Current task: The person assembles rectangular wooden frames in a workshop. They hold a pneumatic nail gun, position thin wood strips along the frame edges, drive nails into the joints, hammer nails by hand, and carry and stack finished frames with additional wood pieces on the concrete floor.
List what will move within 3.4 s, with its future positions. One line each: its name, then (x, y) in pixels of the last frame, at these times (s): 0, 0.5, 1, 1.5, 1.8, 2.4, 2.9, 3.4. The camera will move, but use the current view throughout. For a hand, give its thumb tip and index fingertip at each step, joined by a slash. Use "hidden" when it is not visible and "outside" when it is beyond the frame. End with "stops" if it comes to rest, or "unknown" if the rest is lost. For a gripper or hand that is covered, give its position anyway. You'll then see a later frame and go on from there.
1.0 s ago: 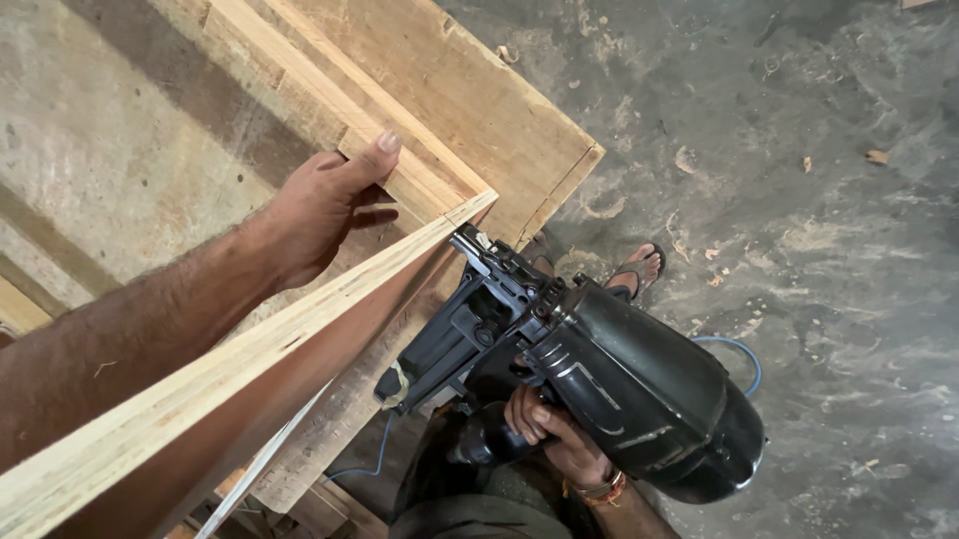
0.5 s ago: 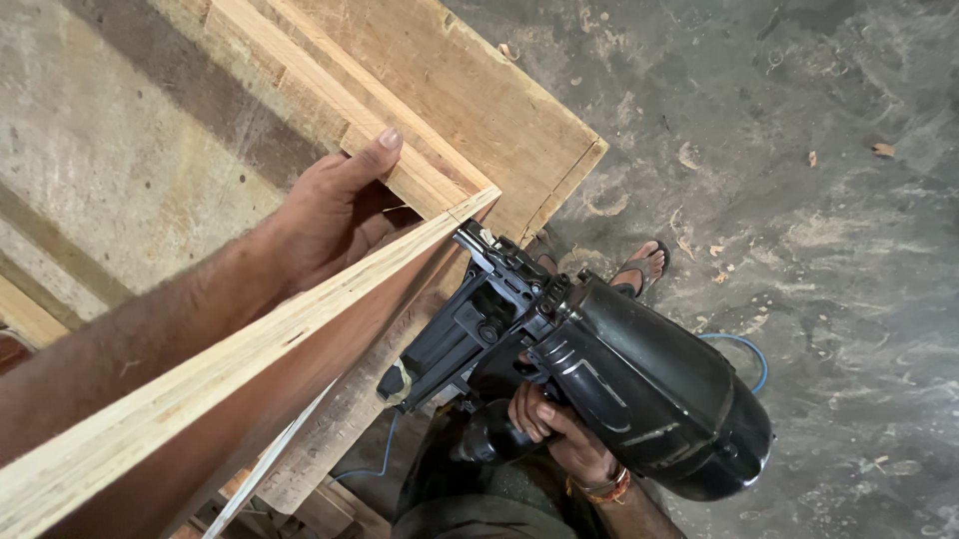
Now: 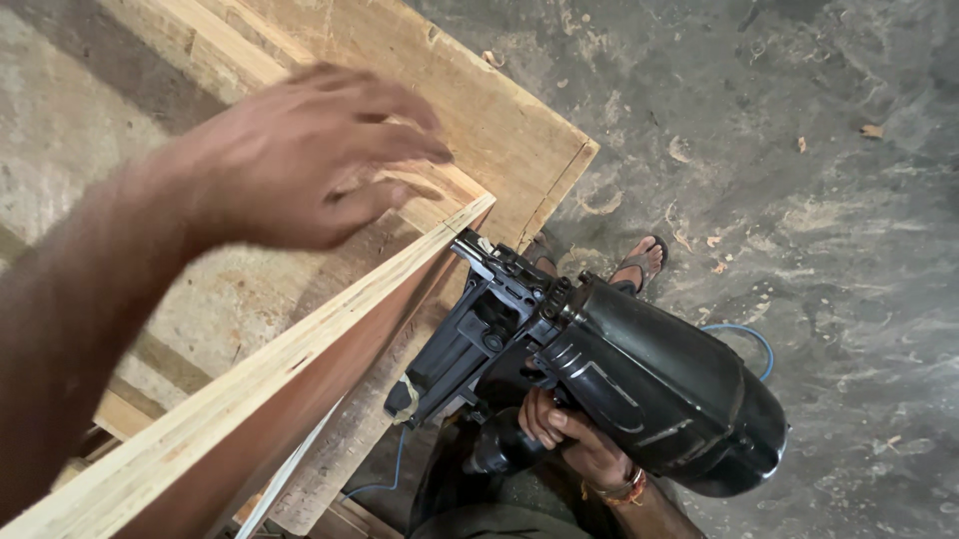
left hand: (414, 178)/(427, 149) (443, 225)/(463, 209) (434, 226)/(457, 214) (370, 194)/(420, 171) (376, 192)/(403, 186) (372, 186)/(401, 183) (369, 192)/(401, 183) (369, 178)/(401, 177)
right hand: (556, 414)/(530, 363) (555, 413)/(527, 363) (556, 415)/(527, 366) (555, 411)/(541, 394) (555, 411)/(531, 367) (553, 410)/(527, 360) (550, 413)/(525, 362) (563, 413)/(533, 378)

